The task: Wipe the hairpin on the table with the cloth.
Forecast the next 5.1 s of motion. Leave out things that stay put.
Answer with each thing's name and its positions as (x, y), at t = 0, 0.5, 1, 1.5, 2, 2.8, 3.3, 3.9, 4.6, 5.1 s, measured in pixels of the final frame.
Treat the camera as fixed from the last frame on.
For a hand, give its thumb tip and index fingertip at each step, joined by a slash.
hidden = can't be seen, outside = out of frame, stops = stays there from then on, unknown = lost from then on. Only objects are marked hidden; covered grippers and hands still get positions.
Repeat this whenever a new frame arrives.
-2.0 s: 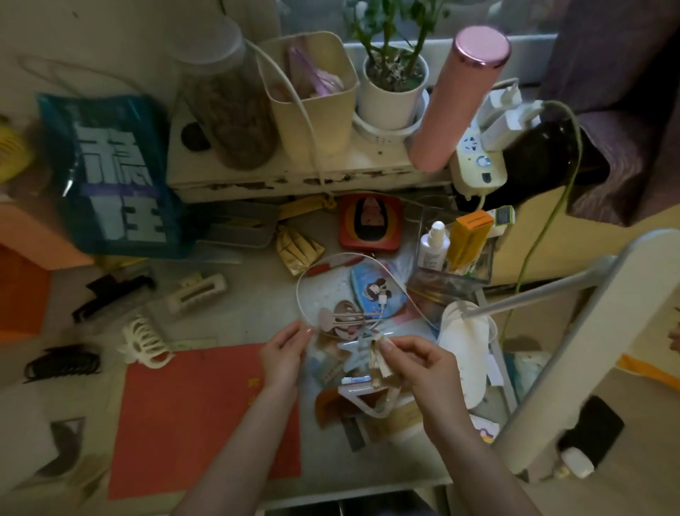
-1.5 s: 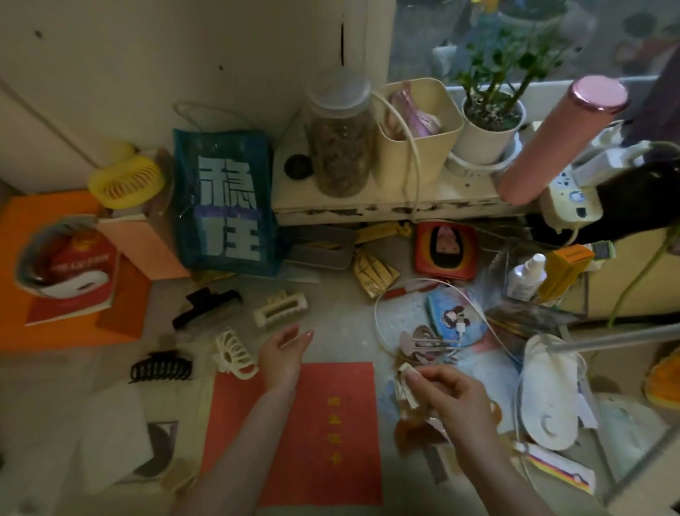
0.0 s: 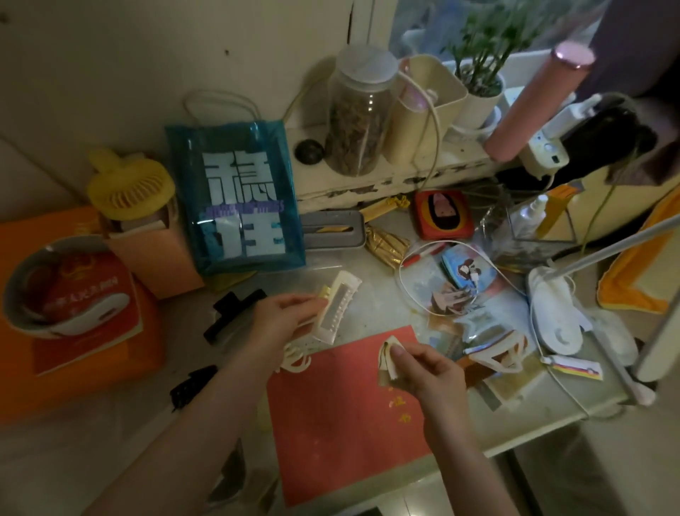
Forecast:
folded beige cloth: (390, 362) (421, 334) (480, 279) (535, 321) (583, 326) (491, 292) (504, 304) (473, 343) (492, 306) (508, 329)
cream rectangular hair claw clip: (335, 307) (375, 306) (406, 311) (423, 304) (435, 289) (430, 242) (445, 274) (399, 311) (371, 277) (380, 370)
left hand: (326, 303)/(318, 297) (360, 315)/(348, 291) (383, 359)/(364, 262) (382, 368)/(363, 219) (398, 366)/(376, 207) (410, 317)/(365, 187) (436, 347)/(343, 195) (413, 205)/(422, 189) (338, 191)/(339, 188) (382, 369)/(400, 346)
right hand: (392, 349)/(390, 350) (432, 317)/(426, 311) (519, 250)/(498, 237) (566, 273)/(474, 268) (635, 290)/(489, 301) (474, 323)/(448, 253) (527, 339)/(472, 245) (500, 376)/(440, 293) (501, 324)/(472, 264) (516, 344)/(477, 279)

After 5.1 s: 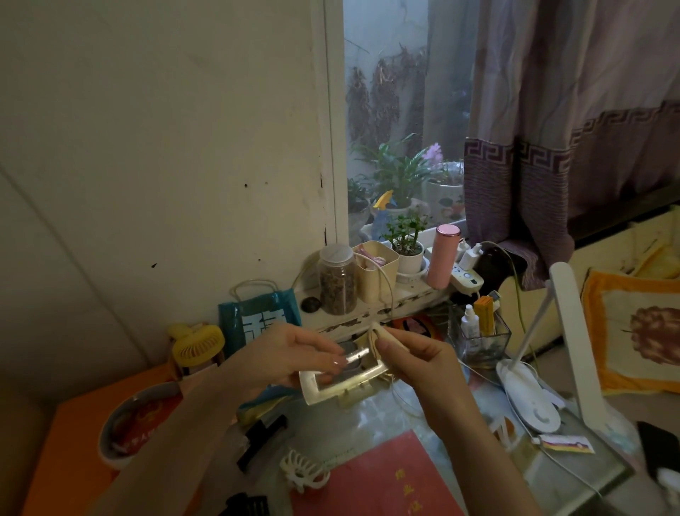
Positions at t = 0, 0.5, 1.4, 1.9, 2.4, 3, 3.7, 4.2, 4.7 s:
folded beige cloth: (382, 343) (382, 349) (384, 359) (400, 354) (382, 361) (381, 364) (384, 366) (390, 370) (401, 364)
cream rectangular hair claw clip: (344, 372) (347, 383) (350, 375) (342, 365) (351, 369) (353, 368) (358, 353) (361, 373) (364, 369)
left hand: (341, 362)/(347, 357) (356, 373)/(363, 367) (358, 360)/(364, 354) (344, 354)/(344, 342) (348, 356)/(349, 345) (356, 355)/(353, 338) (366, 345)/(355, 331) (367, 334)/(351, 307) (357, 322)/(359, 315)
right hand: (381, 344)/(371, 329) (389, 343)/(373, 334) (390, 347)/(381, 333) (405, 346)/(397, 333) (379, 352)/(369, 346) (373, 349)/(372, 347) (378, 361)/(379, 348) (384, 364)/(383, 354) (399, 360)/(392, 346)

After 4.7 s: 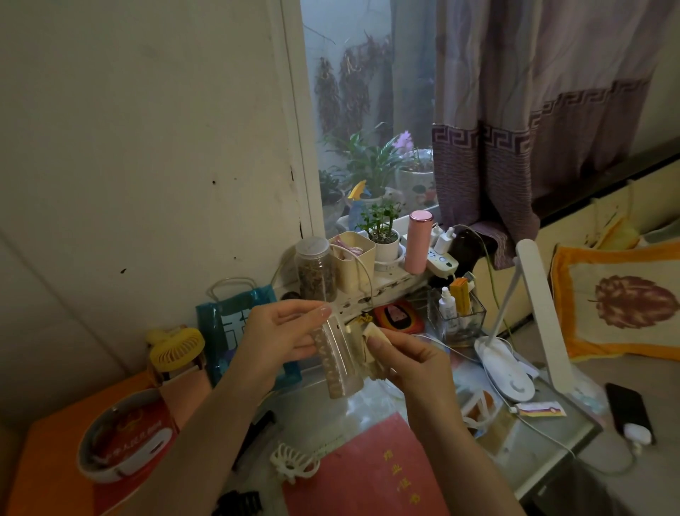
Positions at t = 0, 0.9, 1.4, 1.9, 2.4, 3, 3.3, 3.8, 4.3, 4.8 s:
folded beige cloth: (375, 346) (377, 357) (371, 356) (376, 350) (378, 350) (377, 350) (383, 347) (390, 346) (392, 347) (396, 357)
cream rectangular hair claw clip: (339, 354) (334, 351) (332, 347) (339, 353) (342, 358) (338, 343) (344, 349) (348, 361) (355, 376) (357, 385)
left hand: (330, 309)/(332, 302) (310, 317)/(312, 307) (303, 321)/(304, 306) (314, 340)/(307, 317) (317, 343)/(324, 334) (311, 343)/(316, 334) (322, 360)/(327, 348) (340, 364)/(339, 349) (359, 357)/(354, 349) (356, 370)/(352, 363)
right hand: (372, 342)/(366, 330) (379, 348)/(370, 339) (371, 349)/(363, 342) (371, 349)/(366, 341) (376, 349)/(372, 337) (382, 337)/(372, 332) (385, 332)/(374, 326) (376, 339)/(374, 330) (373, 344)/(370, 337) (379, 356)/(374, 351)

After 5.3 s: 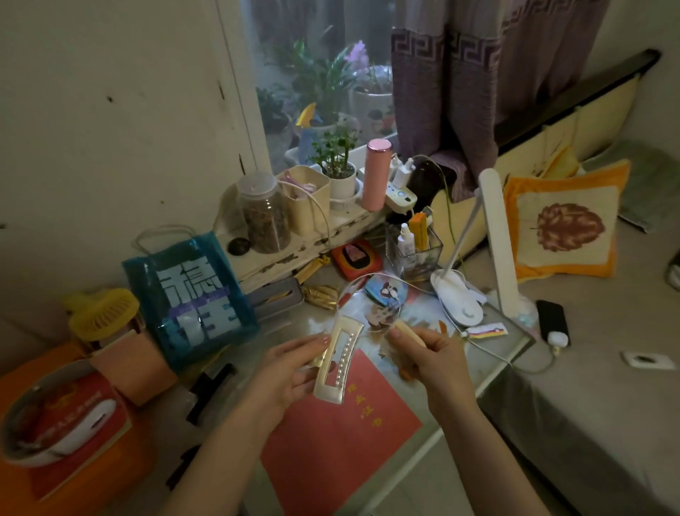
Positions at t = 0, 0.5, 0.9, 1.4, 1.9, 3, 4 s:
folded beige cloth: (402, 343) (443, 349) (441, 331) (431, 333) (430, 336) (320, 421) (308, 413)
cream rectangular hair claw clip: (338, 360) (380, 363) (393, 349) (395, 354) stops
left hand: (331, 344)/(331, 338) (374, 351)/(371, 348) (389, 343)/(380, 342) (391, 347)/(379, 352) (384, 352)/(378, 358) (257, 412)/(255, 427) (241, 409)/(241, 410)
right hand: (389, 332)/(389, 340) (437, 335)/(432, 341) (434, 320)/(430, 323) (426, 323)/(422, 328) (424, 326)/(420, 331) (315, 409)/(314, 420) (301, 398)/(300, 412)

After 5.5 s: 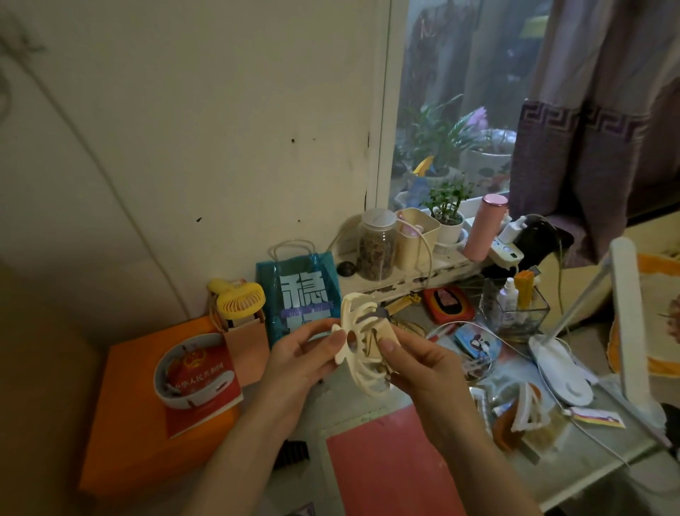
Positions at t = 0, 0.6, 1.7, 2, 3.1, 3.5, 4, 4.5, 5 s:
folded beige cloth: (384, 340) (377, 339) (378, 323) (382, 321) (404, 309) (406, 304) (408, 310) (400, 324) (384, 337)
cream curved-tooth hair claw clip: (361, 343) (340, 302) (349, 309) (356, 312) (352, 315) (364, 330) (372, 340) (352, 313) (358, 324)
left hand: (344, 337)/(346, 323) (324, 297)/(322, 285) (337, 306)/(334, 290) (346, 313)/(338, 295) (347, 305)/(332, 297) (368, 330)/(362, 307) (371, 336)/(375, 325) (350, 319)/(343, 304) (359, 333)/(351, 319)
right hand: (386, 346)/(373, 325) (375, 340)/(367, 326) (377, 323)/(364, 308) (383, 323)/(369, 309) (413, 308)/(396, 298) (399, 311)/(390, 299) (403, 314)/(392, 308) (411, 317)/(389, 317) (383, 333)/(374, 328)

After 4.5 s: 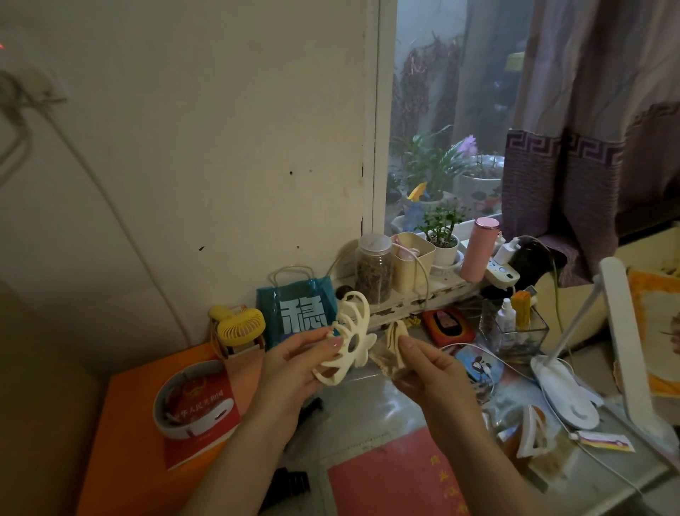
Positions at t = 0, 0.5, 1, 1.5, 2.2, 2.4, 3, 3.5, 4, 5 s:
folded beige cloth: (392, 349) (377, 361) (388, 370) (397, 360) (391, 368) (388, 374) (398, 370) (379, 387) (381, 392) (403, 392)
cream curved-tooth hair claw clip: (346, 338) (352, 349) (360, 361) (351, 360) (361, 371) (361, 377) (360, 389) (353, 387) (352, 394) (370, 445)
left hand: (344, 345)/(338, 330) (353, 359)/(345, 344) (368, 376)/(355, 357) (345, 374)/(342, 356) (360, 365)/(362, 358) (377, 378)/(376, 360) (365, 381)/(361, 379) (364, 381)/(357, 366) (361, 389)/(356, 374) (372, 423)/(387, 437)
right hand: (402, 342)/(383, 342) (376, 357)/(367, 353) (384, 361)/(376, 359) (401, 353)/(386, 351) (384, 367)/(375, 357) (382, 370)/(376, 359) (399, 364)/(390, 358) (376, 381)/(370, 372) (381, 382)/(372, 379) (403, 383)/(392, 381)

